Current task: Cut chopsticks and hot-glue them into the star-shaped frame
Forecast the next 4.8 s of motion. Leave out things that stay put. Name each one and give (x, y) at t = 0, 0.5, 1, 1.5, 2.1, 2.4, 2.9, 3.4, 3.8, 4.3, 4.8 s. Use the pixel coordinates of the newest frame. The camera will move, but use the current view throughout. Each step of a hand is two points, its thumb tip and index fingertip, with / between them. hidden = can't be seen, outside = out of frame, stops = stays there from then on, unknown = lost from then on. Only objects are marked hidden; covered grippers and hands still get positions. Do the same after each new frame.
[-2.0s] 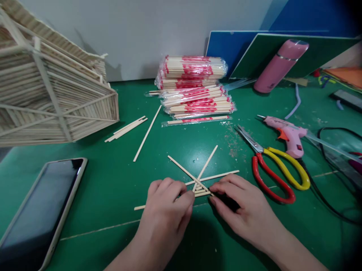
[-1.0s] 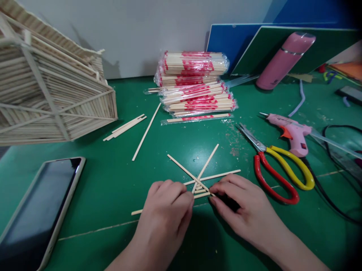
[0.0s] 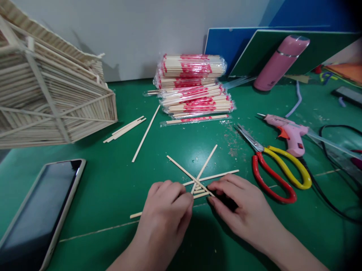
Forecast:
single wooden chopstick: (170, 205) (168, 204) (169, 202) (167, 206) (168, 204) (168, 204) (168, 204) (168, 200) (168, 197) stops

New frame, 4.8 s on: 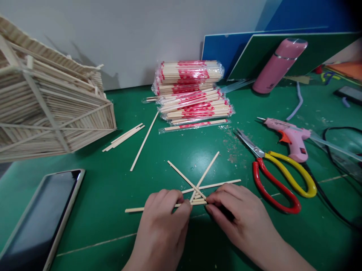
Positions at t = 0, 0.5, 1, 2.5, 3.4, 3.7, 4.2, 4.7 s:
left hand: (183, 211)/(189, 214) (183, 211)/(188, 217) (185, 209)/(189, 215) (187, 207)/(189, 217) (184, 207)/(191, 209) (186, 207)/(191, 209) stops
right hand: (212, 205)/(207, 206) (212, 205)/(208, 206) (212, 204)/(208, 206) (211, 204)/(208, 206) (220, 201)/(213, 202) (217, 203)/(211, 206) stops

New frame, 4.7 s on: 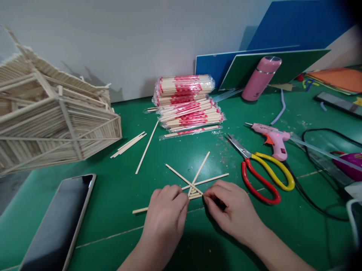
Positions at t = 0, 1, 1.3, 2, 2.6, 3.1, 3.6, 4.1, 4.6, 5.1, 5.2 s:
single wooden chopstick: (168, 204) (180, 194) (170, 203) (167, 200) (171, 205) (174, 203) (173, 206) (175, 208) (176, 209) (173, 212) (172, 212)
red and yellow scissors: (258, 166) (252, 162) (254, 187) (216, 208) (219, 213) (218, 211) (222, 214) (227, 218) (224, 223) (222, 210) (221, 210)
star-shaped chopstick frame: (193, 188) (189, 198) stops
left hand: (185, 200)/(188, 208) (185, 177)/(184, 184) (174, 178)/(174, 187) (171, 192)/(170, 191) (176, 199)/(176, 197) (180, 198)/(178, 195) (181, 202)/(178, 196) (186, 202)/(193, 207) (184, 206)/(193, 212) (178, 208)/(189, 211) (178, 206)/(189, 209)
right hand: (209, 199)/(206, 203) (267, 165)/(264, 162) (264, 190)/(252, 170) (224, 249)/(215, 200) (217, 247)/(219, 222) (220, 236)/(220, 215) (218, 237)/(221, 214) (220, 240)/(226, 225) (221, 244)/(221, 232) (211, 231)/(223, 211) (213, 232)/(223, 211)

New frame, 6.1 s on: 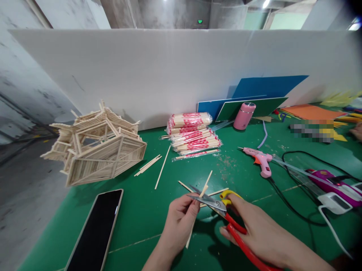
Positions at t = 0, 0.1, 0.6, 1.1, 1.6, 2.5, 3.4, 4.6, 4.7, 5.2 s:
single wooden chopstick: (195, 205) (195, 206) (197, 210) (197, 213) (195, 211) (191, 209) (196, 209) (195, 209) (196, 210) (198, 211)
red and yellow scissors: (228, 214) (228, 215) (231, 219) (233, 219) (233, 224) (227, 221) (230, 218) (229, 219) (231, 218) (232, 223)
left hand: (202, 200)/(206, 202) (202, 201)/(206, 204) (203, 204)/(209, 211) (207, 207)/(209, 222) (200, 210)/(206, 222) (197, 208)/(203, 216) (202, 207)/(207, 217) (199, 207)/(206, 212) (204, 205)/(209, 215) (203, 209)/(211, 220)
right hand: (224, 229)/(229, 215) (224, 229)/(229, 218) (226, 236)/(229, 219) (231, 236)/(233, 222) (231, 241)/(234, 233) (224, 241)/(224, 221) (226, 235)/(228, 219) (230, 233)/(228, 220) (231, 232)/(231, 219) (228, 241)/(230, 226)

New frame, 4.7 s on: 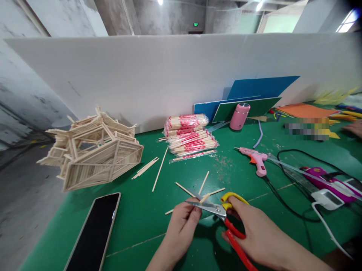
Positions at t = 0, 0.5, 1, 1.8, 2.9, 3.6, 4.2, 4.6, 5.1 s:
red and yellow scissors: (227, 218) (228, 222) (225, 223) (230, 218) (228, 220) (227, 228) (227, 220) (228, 223) (226, 224)
right hand: (227, 231)/(226, 218) (224, 240)/(226, 225) (223, 243)/(222, 222) (228, 231)/(232, 222) (226, 239)/(228, 224) (229, 247)/(227, 235) (224, 240)/(227, 219) (225, 239)/(227, 227) (223, 244)/(222, 224)

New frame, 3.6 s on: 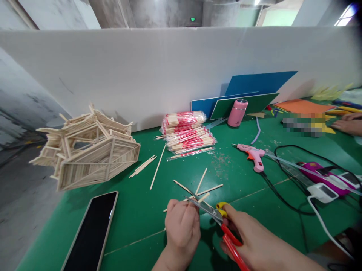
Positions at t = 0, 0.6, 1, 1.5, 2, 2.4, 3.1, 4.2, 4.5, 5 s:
red and yellow scissors: (223, 224) (224, 216) (224, 219) (222, 220) (221, 221) (221, 223) (223, 218) (221, 216) (225, 213) (220, 217)
left hand: (194, 208)/(201, 216) (197, 205)/(204, 210) (197, 206)/(204, 217) (195, 206)/(201, 215) (194, 206)/(199, 213) (192, 206)/(197, 218) (195, 206)/(201, 213) (196, 203)/(201, 209) (201, 203)/(204, 214) (193, 205)/(200, 212)
right hand: (225, 242)/(223, 231) (221, 235)/(223, 215) (221, 235)/(224, 223) (219, 240)/(219, 220) (219, 240)/(219, 220) (220, 242)/(222, 232) (220, 239)/(221, 220) (222, 227)/(222, 219) (222, 229)/(226, 214) (216, 236)/(218, 219)

